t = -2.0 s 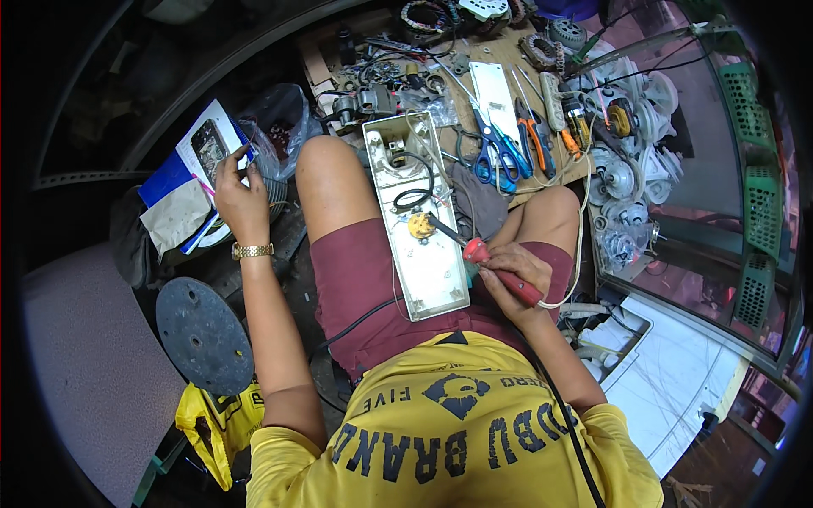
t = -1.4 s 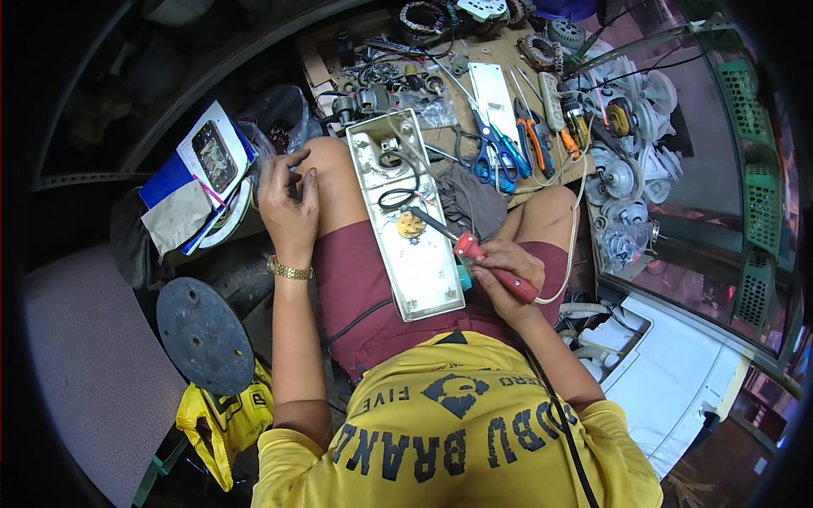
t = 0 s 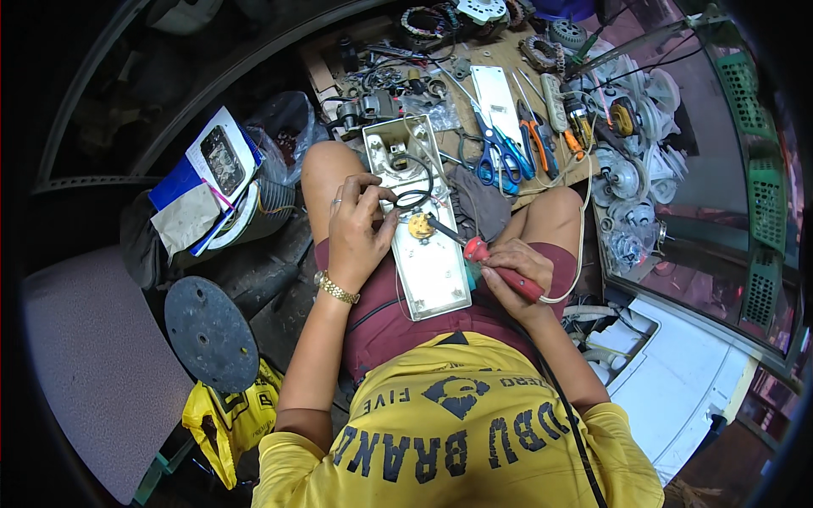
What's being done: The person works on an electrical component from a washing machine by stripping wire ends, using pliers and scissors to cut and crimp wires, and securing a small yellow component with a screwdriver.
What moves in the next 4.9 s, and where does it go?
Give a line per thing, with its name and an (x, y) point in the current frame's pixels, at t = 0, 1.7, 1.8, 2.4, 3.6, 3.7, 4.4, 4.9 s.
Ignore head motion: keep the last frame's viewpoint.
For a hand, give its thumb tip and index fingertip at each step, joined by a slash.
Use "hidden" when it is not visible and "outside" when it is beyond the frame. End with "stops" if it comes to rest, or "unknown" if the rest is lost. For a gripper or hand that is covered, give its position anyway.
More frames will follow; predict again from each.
red-handled soldering iron: (478, 251) (472, 249) (465, 243) (397, 247) (392, 277) (393, 274) stops
dark green-handled pliers: hidden hidden hidden hidden (497, 126) (507, 123) (538, 145) (463, 214)
left hand: (388, 212)/(384, 200) (378, 230)/(369, 220) (380, 238)/(372, 232) (397, 257)/(428, 244) (390, 297)/(375, 294) (392, 294)/(376, 291) (395, 289)/(378, 286) (395, 288)/(378, 286)
right hand: (481, 270)/(487, 265) (476, 269)/(482, 262) (468, 270)/(478, 258) (465, 320)/(466, 280) (488, 123)/(481, 130) (514, 124)/(503, 125) (548, 153)/(509, 129) (473, 228)/(458, 207)

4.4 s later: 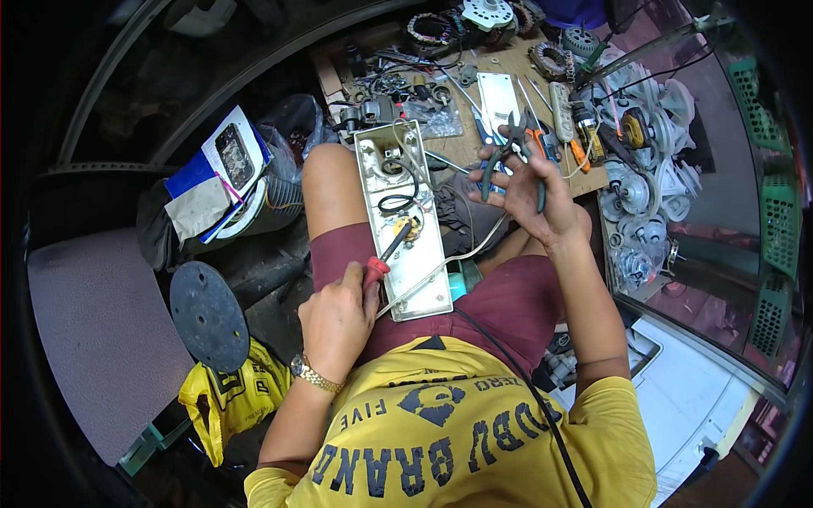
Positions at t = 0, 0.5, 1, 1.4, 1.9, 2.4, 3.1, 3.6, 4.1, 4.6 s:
red-handled soldering iron: (376, 269) (375, 268) (376, 268) (376, 267) (377, 267) (383, 266) (524, 191) (494, 174) (453, 190) (458, 183)
dark green-handled pliers: (513, 150) (441, 218) (433, 217) (429, 215) (433, 214) (549, 128) (547, 138) stops
black sleeved cable with wires: (395, 202) (395, 202) (395, 202) (395, 202) (395, 202) (395, 202) (395, 202) (402, 192) (406, 196) (414, 194)
left hand: (373, 286)/(358, 283) (373, 286)/(357, 283) (373, 285)/(358, 283) (374, 285)/(358, 284) (374, 284)/(358, 283) (378, 289)/(368, 276) (501, 233)/(506, 200) (399, 207)/(400, 196) (405, 204)/(405, 198) (415, 203)/(416, 195)
right hand: (531, 159)/(494, 134) (456, 233)/(441, 212) (447, 225)/(430, 210) (440, 218)/(431, 212) (445, 227)/(436, 211) (554, 149)/(548, 126) (506, 210)/(497, 207) (466, 196)/(462, 193) (425, 215)/(431, 207) (431, 209)/(436, 205)

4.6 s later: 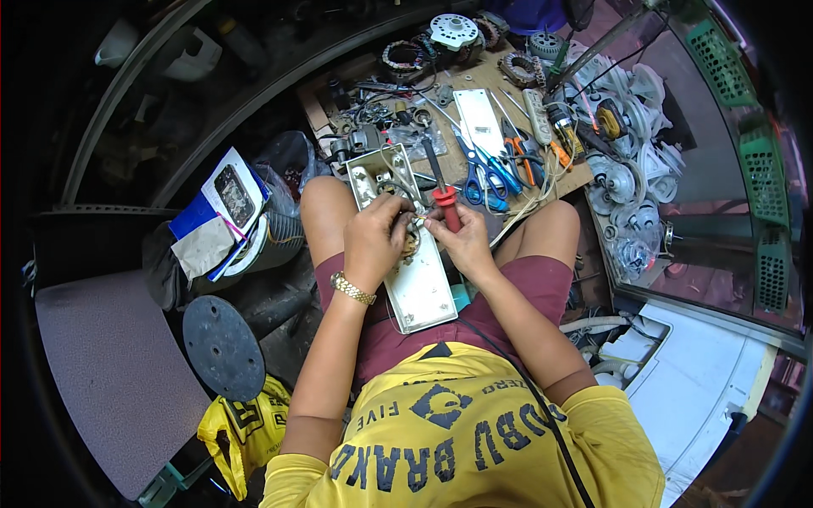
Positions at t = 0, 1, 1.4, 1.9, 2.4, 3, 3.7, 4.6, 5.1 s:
red-handled soldering iron: (445, 197) (426, 199) (419, 193) (423, 192) (509, 96) (516, 68) (515, 52) (477, 78) (492, 79)
white panel housing with yellow switch: (403, 239) (401, 242) (402, 241) (400, 241) (404, 236) (400, 222) (401, 217) (396, 227) (406, 224)
black sleeved cable with wires: (406, 213) (399, 216) (399, 211) (397, 214) (399, 205) (393, 216) (396, 213) (388, 213) (398, 209)
left hand: (408, 220)/(407, 212) (398, 215)/(398, 216) (399, 206)/(397, 206) (383, 197)/(388, 198) (399, 213)/(393, 210) (399, 227)/(396, 221) (404, 229)/(400, 220) (396, 222)/(393, 216) (397, 220)/(394, 215)
right hand: (423, 224)/(428, 220) (412, 225)/(421, 203) (405, 218)/(412, 204) (412, 212)/(415, 196) (499, 116)/(510, 111) (523, 73)/(529, 72) (518, 50)/(526, 45) (520, 65)/(529, 61) (479, 94)/(485, 98)

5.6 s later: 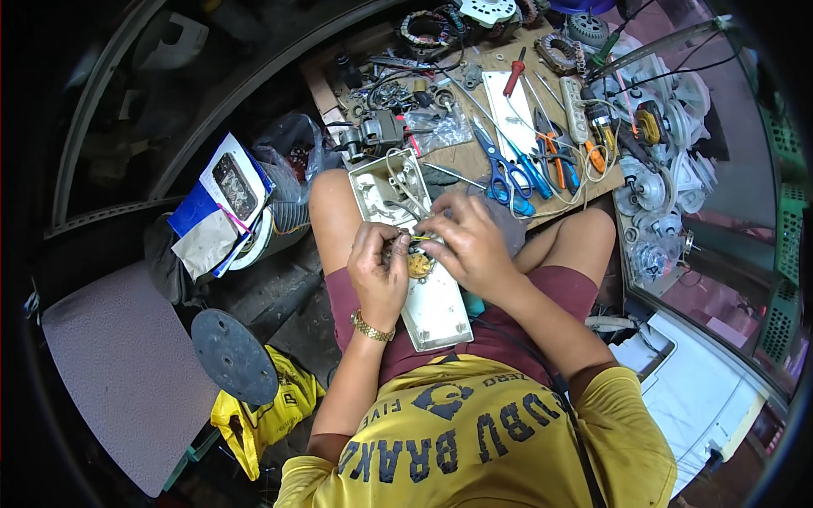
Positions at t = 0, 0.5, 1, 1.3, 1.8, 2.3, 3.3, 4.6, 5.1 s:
blue-handled scissors: (499, 165) (499, 165) (499, 165) (499, 165) (499, 165) (499, 165) (499, 168) (453, 311) (441, 305)
black sleeved cable with wires: (405, 237) (403, 240) (406, 244) (410, 249) (416, 251) (410, 250) (393, 260) (410, 246) (410, 246)
left hand: (404, 237)/(397, 241) (389, 231)/(388, 234) (345, 210)/(349, 211) (399, 252)/(396, 241) (413, 252)/(408, 248) (421, 260)/(405, 269) (387, 277)/(379, 273) (374, 258)/(374, 263) (371, 259)/(374, 265)
right hand: (425, 245)/(424, 223) (408, 245)/(411, 236) (417, 252)/(419, 241) (426, 253)/(432, 244) (435, 256)/(427, 244) (427, 256)/(427, 249) (502, 175)/(510, 153) (470, 351)/(457, 322) (447, 334)/(437, 312)

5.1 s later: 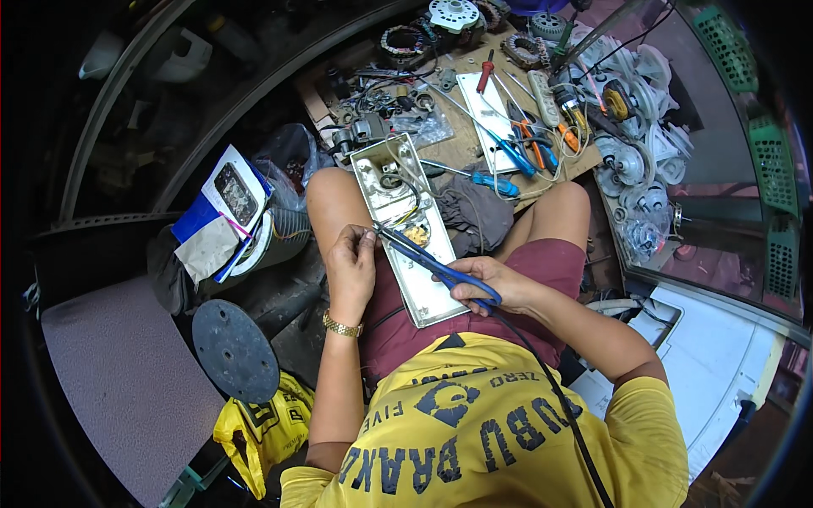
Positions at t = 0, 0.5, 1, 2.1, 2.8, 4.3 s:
blue-handled scissors: (438, 268) (465, 259) (488, 122) (464, 102) stops
left hand: (368, 233)/(371, 241) (306, 232)/(305, 227) (407, 211)/(400, 203) (392, 222)/(385, 201) (392, 217)/(391, 206) (385, 252)/(389, 247)
right hand: (448, 295)/(435, 282) (478, 282)/(463, 251) (491, 144)/(492, 127) (429, 216)/(433, 210) (417, 215)/(423, 199) (413, 211)/(412, 200)

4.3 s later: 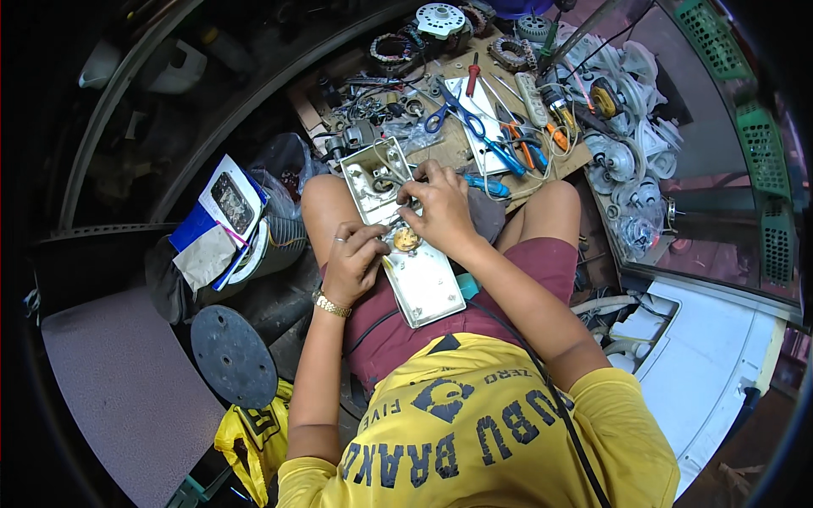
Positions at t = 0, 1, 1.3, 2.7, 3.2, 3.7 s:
left hand: (379, 252)/(382, 248) (388, 251)/(385, 246) (395, 259)/(384, 250) (401, 248)/(393, 250) (393, 249)/(384, 251) (387, 257)/(376, 260)
right hand: (405, 212)/(404, 201) (405, 258)/(404, 244) (407, 253)/(411, 246) (415, 241)/(420, 231) unknown

